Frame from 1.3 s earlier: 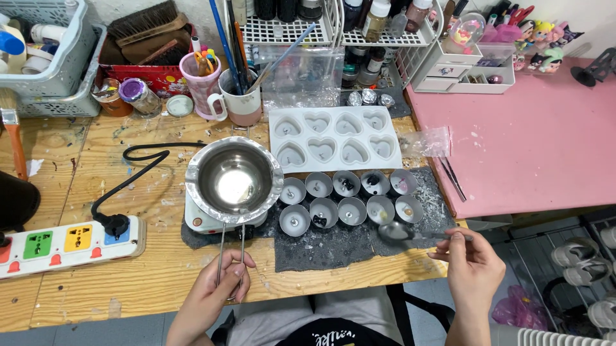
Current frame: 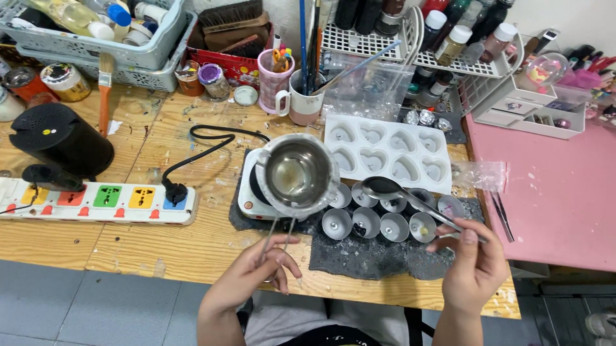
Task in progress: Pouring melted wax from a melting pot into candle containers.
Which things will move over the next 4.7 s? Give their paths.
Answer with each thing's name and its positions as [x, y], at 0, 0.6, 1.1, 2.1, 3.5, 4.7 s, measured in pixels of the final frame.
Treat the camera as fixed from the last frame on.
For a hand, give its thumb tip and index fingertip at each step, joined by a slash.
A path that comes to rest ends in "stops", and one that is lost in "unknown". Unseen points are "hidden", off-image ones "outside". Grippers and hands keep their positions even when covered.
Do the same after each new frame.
steel melting pot with wire handle: [296, 175] [293, 167] [359, 186] [425, 203] [431, 212] [408, 196]
metal spoon: [416, 204] [481, 240] [498, 248] [514, 265] [505, 264] [481, 250]
left hand: [283, 257]/[297, 245] [267, 224]/[288, 222] [345, 253]/[347, 262] [388, 254]/[373, 255] [386, 257]/[372, 258] [381, 245]/[364, 248]
right hand: [467, 232]/[458, 222] [539, 276]/[526, 268] [557, 287]/[543, 277] [570, 307]/[555, 295] [553, 307]/[544, 293] [524, 284]/[514, 271]

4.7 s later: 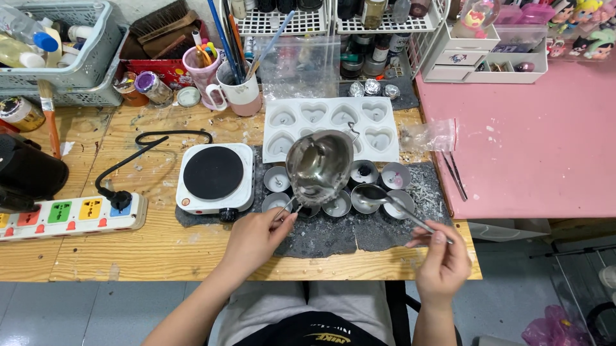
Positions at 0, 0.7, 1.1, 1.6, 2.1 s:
steel melting pot with wire handle: [320, 166] [282, 157] [207, 158] [195, 162] [207, 160]
metal spoon: [399, 208] [369, 192] [276, 161] [217, 166] [222, 158]
left hand: [296, 220]/[285, 225] [271, 215]/[272, 231] [211, 217]/[223, 228] [174, 214]/[219, 219] [200, 230]/[215, 230]
right hand: [440, 234]/[432, 223] [411, 214]/[402, 203] [317, 188]/[308, 174] [245, 185]/[224, 171] [249, 187]/[237, 163]

